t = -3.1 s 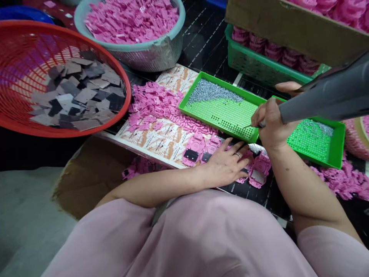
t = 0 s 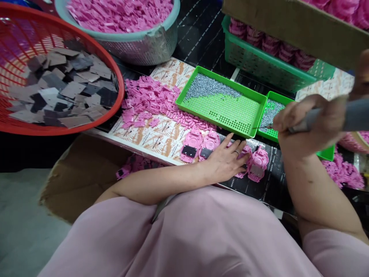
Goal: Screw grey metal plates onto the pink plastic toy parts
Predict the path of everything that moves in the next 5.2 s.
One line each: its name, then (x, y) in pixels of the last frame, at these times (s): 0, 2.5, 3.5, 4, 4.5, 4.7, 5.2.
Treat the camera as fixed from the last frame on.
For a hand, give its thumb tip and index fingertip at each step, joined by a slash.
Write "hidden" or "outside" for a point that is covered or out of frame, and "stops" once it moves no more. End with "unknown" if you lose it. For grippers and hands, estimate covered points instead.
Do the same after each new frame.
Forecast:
grey electric screwdriver: (337, 117) hidden (338, 158) hidden hidden hidden hidden
pink toy part with grey plate: (208, 146) (208, 146) (208, 146) (208, 146) (211, 148) (207, 150) (120, 182)
pink toy part with grey plate: (243, 161) (243, 161) (243, 161) (243, 161) (225, 154) (222, 159) (136, 177)
pink toy part with grey plate: hidden hidden hidden hidden (241, 162) (239, 163) (141, 180)
pink toy part with grey plate: (258, 165) (260, 164) (260, 164) (259, 164) (257, 164) (256, 164) (156, 172)
left hand: (245, 168)/(249, 153) (257, 183)/(264, 161) (258, 182)/(263, 160) (259, 182)/(266, 160) (219, 177)/(226, 155) (215, 183)/(222, 165) (125, 191)/(133, 174)

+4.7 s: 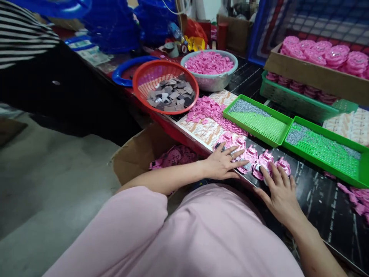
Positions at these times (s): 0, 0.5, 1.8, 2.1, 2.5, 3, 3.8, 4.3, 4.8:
pink toy part with grey plate: (236, 149) (165, 160) hidden hidden hidden hidden hidden hidden hidden
pink toy part with grey plate: (248, 159) (177, 158) hidden hidden hidden hidden hidden hidden hidden
pink toy part with grey plate: (263, 165) (185, 156) hidden hidden hidden hidden hidden hidden hidden
pink toy part with grey plate: (281, 169) (196, 154) hidden hidden hidden hidden hidden hidden hidden
pink plastic toy part: hidden hidden hidden hidden hidden hidden (255, 158) (279, 164) (291, 168)
left hand: (239, 177)/(248, 163) (168, 165)/(178, 153) (214, 137)/(222, 133) (214, 138)/(222, 134) (214, 137)/(222, 134) (214, 135)/(222, 134) (237, 148)/(244, 146) (266, 178)/(267, 157) (260, 179)/(273, 157)
right hand: (255, 185)/(260, 167) (197, 171)/(184, 163) (309, 57)/(316, 54) (304, 59)/(312, 56) (303, 63)/(310, 60) (314, 52)/(326, 47) (256, 166)/(260, 151) (275, 171)/(286, 159) (283, 173)/(296, 166)

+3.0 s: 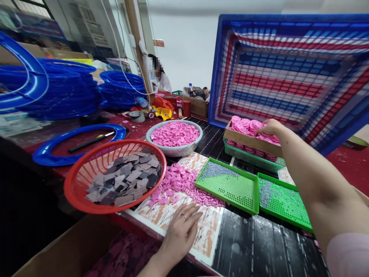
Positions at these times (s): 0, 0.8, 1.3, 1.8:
pink plastic toy part: hidden (245, 237) (270, 237) (282, 240)
left hand: (193, 220)/(202, 215) (223, 237)/(230, 229) (267, 273)/(256, 233) outside/(262, 232)
right hand: (255, 128)/(260, 125) (250, 251)/(247, 223) (271, 249)/(273, 226) (278, 250)/(285, 235)

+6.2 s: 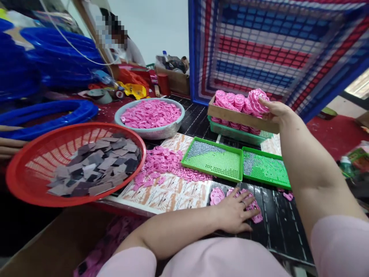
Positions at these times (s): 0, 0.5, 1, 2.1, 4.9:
pink plastic toy part: (253, 209) (249, 210) (244, 211) hidden (237, 217)
left hand: (255, 231)/(260, 210) (252, 232)/(257, 212) (236, 233)/(246, 217) (258, 206)/(254, 189) (115, 162)/(112, 153)

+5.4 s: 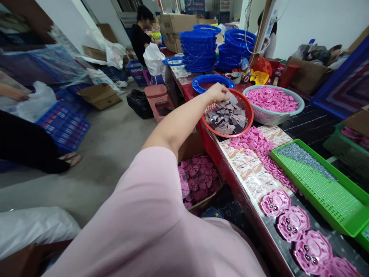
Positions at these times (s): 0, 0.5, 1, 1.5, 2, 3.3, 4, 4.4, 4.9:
small stack of grey metal plates: (231, 99) (272, 144) (274, 224) (256, 199) (270, 221) (276, 228) (305, 258) (296, 251) outside
grey metal plate: hidden hidden hidden hidden (280, 229) (293, 222) stops
grey metal plate: hidden hidden hidden hidden hidden hidden (318, 263) (312, 248) (313, 255)
left hand: (230, 101)/(230, 97) (270, 145)/(270, 141) (264, 218)/(271, 223) (269, 205)/(262, 202) (288, 238)/(279, 232) (290, 244)/(291, 229) (328, 272)/(303, 268) (313, 269)/(311, 248) outside

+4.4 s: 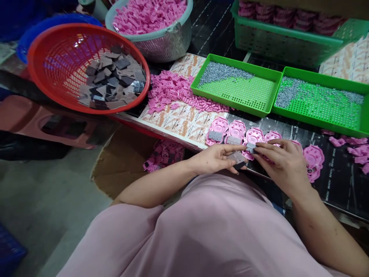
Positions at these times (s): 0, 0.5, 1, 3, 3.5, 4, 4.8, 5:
small stack of grey metal plates: (238, 161) (253, 168) (254, 162) hidden hidden hidden hidden hidden
grey metal plate: hidden (260, 167) (271, 152) (271, 157) (271, 157) (271, 157) hidden hidden
dark grey metal plate: hidden hidden hidden hidden (128, 73) (238, 124) (319, 166) (307, 164)
left hand: (245, 166)/(250, 148) (262, 176)/(254, 177) (261, 165)/(264, 150) (133, 90)/(132, 79) (124, 82)/(128, 70) (234, 123)/(243, 117) (305, 163)/(314, 153) (300, 165)/(306, 156)
right hand: (257, 154)/(256, 149) (265, 177)/(259, 162) (276, 158)/(279, 150) unknown

